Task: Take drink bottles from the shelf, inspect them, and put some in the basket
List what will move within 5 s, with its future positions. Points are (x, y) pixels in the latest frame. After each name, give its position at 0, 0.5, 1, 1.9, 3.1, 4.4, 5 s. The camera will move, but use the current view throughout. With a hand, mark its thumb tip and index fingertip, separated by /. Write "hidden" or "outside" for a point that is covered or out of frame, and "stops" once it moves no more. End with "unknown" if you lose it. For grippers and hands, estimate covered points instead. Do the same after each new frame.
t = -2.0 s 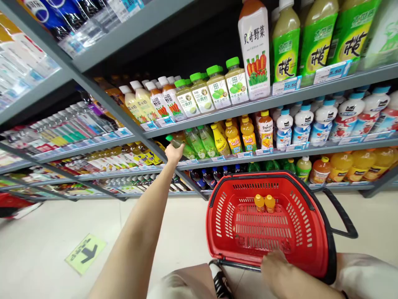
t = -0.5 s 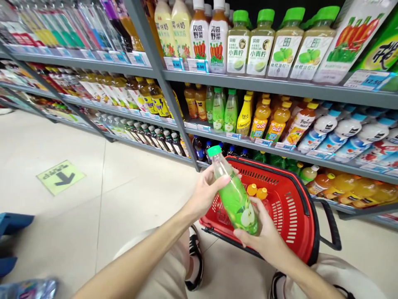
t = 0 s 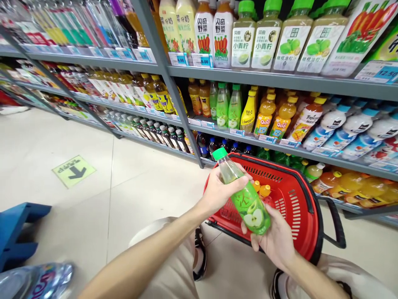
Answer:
green apple drink bottle: (244, 195) (249, 205) stops
left hand: (251, 180)/(245, 174) (265, 194)/(254, 186) (261, 192)/(250, 183) (262, 193)/(251, 184) stops
right hand: (264, 205)/(247, 206) (262, 212)/(244, 222) (258, 211)/(243, 221) stops

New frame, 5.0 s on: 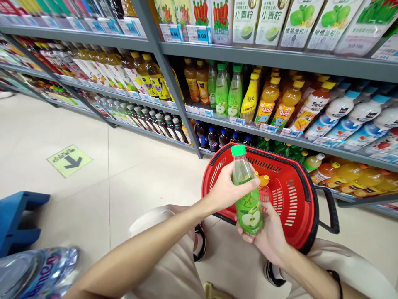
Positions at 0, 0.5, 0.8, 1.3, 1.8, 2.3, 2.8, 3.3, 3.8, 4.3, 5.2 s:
green apple drink bottle: (247, 193) (249, 192) (250, 192) (245, 189) (235, 182) (240, 181) (236, 187) (233, 186) (234, 188) (234, 185) (244, 189)
left hand: (263, 182)/(253, 173) (261, 182)/(255, 171) (263, 180)/(255, 173) (253, 162)/(249, 163) (215, 138)/(234, 148) (229, 144)/(236, 153) (231, 146)/(232, 158) (208, 134)/(223, 149) (198, 135)/(221, 150) (198, 136)/(225, 148) (232, 154)/(240, 147)
right hand: (255, 199)/(243, 210) (257, 200)/(243, 211) (257, 200)/(244, 211) (256, 204)/(239, 213) (251, 208)/(246, 193) (248, 212)/(264, 186) (249, 202)/(237, 212) (241, 210)/(242, 195) (237, 215)/(250, 193) unknown

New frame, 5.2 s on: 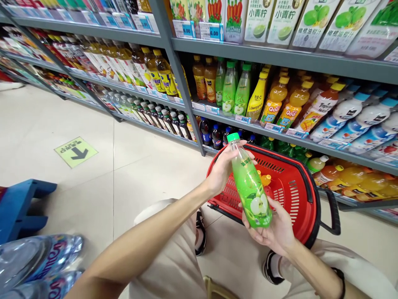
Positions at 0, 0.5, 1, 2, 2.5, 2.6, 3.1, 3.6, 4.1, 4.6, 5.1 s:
green apple drink bottle: (250, 184) (252, 183) (254, 176) (245, 174) (242, 173) (241, 175) (242, 177) (246, 176) (254, 186) (262, 198) (291, 201)
left hand: (241, 149)/(247, 143) (238, 141)/(249, 143) (233, 134)/(242, 139) (219, 126)/(234, 132) (210, 125)/(231, 131) (209, 125)/(231, 131) (209, 126)/(234, 135) (237, 142)/(236, 151) (262, 175)/(245, 178) (266, 197)/(260, 191) (302, 203)/(294, 200)
right hand: (264, 195)/(244, 213) (266, 192)/(242, 212) (277, 192)/(249, 210) (271, 189)/(255, 181) (260, 204)/(263, 178) (256, 207)/(262, 181) (255, 209)/(267, 186) (269, 191)/(252, 196) (248, 223)/(245, 229) (256, 252)/(250, 247) (256, 263)/(251, 248)

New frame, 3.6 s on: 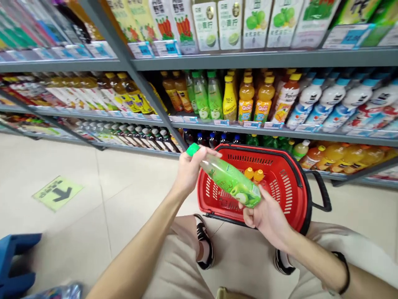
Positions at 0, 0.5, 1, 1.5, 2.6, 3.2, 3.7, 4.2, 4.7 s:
green apple drink bottle: (228, 178) (237, 184) (255, 193) (280, 189) (272, 186) stops
green apple drink bottle: (201, 97) (201, 97) (201, 97) (201, 97) (201, 97) (197, 97) (238, 144) (261, 182) (253, 181)
left hand: (208, 148)/(213, 156) (246, 173)/(231, 179) (261, 191)/(254, 187) (295, 189)/(288, 188) (211, 119)/(209, 121) (204, 99)/(191, 90) (239, 119)/(226, 112) (260, 160)/(256, 143) (255, 161)/(246, 145)
right hand: (256, 187)/(240, 195) (244, 222)/(242, 229) (259, 249)/(253, 245) (261, 259)/(254, 246) (272, 246)/(270, 256) unknown

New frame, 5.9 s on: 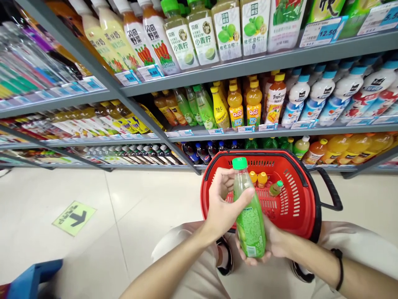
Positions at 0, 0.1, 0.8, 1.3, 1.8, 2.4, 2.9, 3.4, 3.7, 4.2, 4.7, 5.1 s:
left hand: (253, 189)/(237, 178) (254, 188)/(238, 177) (256, 190)/(240, 179) (255, 189)/(240, 179) (256, 189)/(241, 179) (256, 189)/(240, 179) (258, 195)/(241, 183) (258, 199)/(240, 186) (257, 200)/(240, 187) (257, 199)/(242, 186) (257, 199)/(241, 186) (251, 189)/(237, 179)
right hand: (241, 206)/(239, 245) (241, 205)/(239, 246) (245, 203)/(238, 245) (245, 206)/(232, 243) (245, 205)/(237, 243) (246, 206)/(233, 243) (243, 209)/(234, 250) (241, 205)/(234, 253) (241, 208)/(228, 253) (241, 208)/(230, 251) (241, 208)/(236, 252) (246, 205)/(237, 242)

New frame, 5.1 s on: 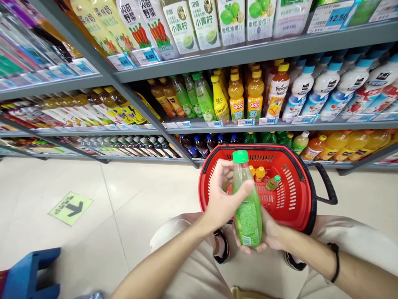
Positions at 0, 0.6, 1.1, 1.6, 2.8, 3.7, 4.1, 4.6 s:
green apple drink bottle: (247, 201) (229, 177) (229, 175) (229, 179) (241, 175) (239, 180) (233, 173) (232, 171)
left hand: (251, 180)/(237, 171) (209, 143)/(215, 143) (204, 143)/(213, 141) (207, 146)/(214, 146) (223, 157)/(224, 146) (214, 149)/(218, 153) (210, 147)/(216, 141) (204, 143)/(215, 137)
right hand: (243, 198)/(234, 233) (246, 196)/(237, 203) (237, 203)/(243, 189) (235, 208)/(247, 186) (258, 181)/(243, 198) (260, 184)/(240, 229) (254, 186)/(240, 198) (244, 201)/(247, 186)

